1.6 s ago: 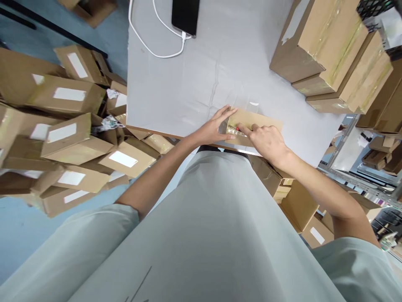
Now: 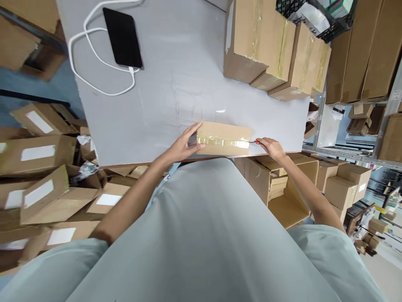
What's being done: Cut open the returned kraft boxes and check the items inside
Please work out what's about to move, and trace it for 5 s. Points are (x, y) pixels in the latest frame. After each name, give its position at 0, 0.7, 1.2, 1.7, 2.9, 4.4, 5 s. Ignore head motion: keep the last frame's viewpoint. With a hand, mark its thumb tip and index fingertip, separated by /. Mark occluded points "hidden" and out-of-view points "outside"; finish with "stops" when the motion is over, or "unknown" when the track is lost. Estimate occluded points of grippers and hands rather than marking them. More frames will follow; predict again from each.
small taped kraft box: (224, 139) (205, 140) (234, 136) (236, 136) (238, 134) (243, 135) (235, 133)
red and black utility knife: (258, 142) (241, 144) (258, 135) (264, 141) (222, 144) (270, 162) (257, 153)
left hand: (207, 146)/(203, 122) (176, 145)/(168, 122) (215, 140)/(211, 125) (220, 130)/(216, 123) (220, 128)/(217, 122) (247, 147)/(243, 122) (248, 155)/(250, 134)
right hand: (260, 145)/(257, 141) (240, 141)/(235, 140) (257, 138)/(257, 126) (261, 142)/(263, 129) (226, 155)/(227, 140) (268, 164)/(269, 157) (256, 157)/(258, 145)

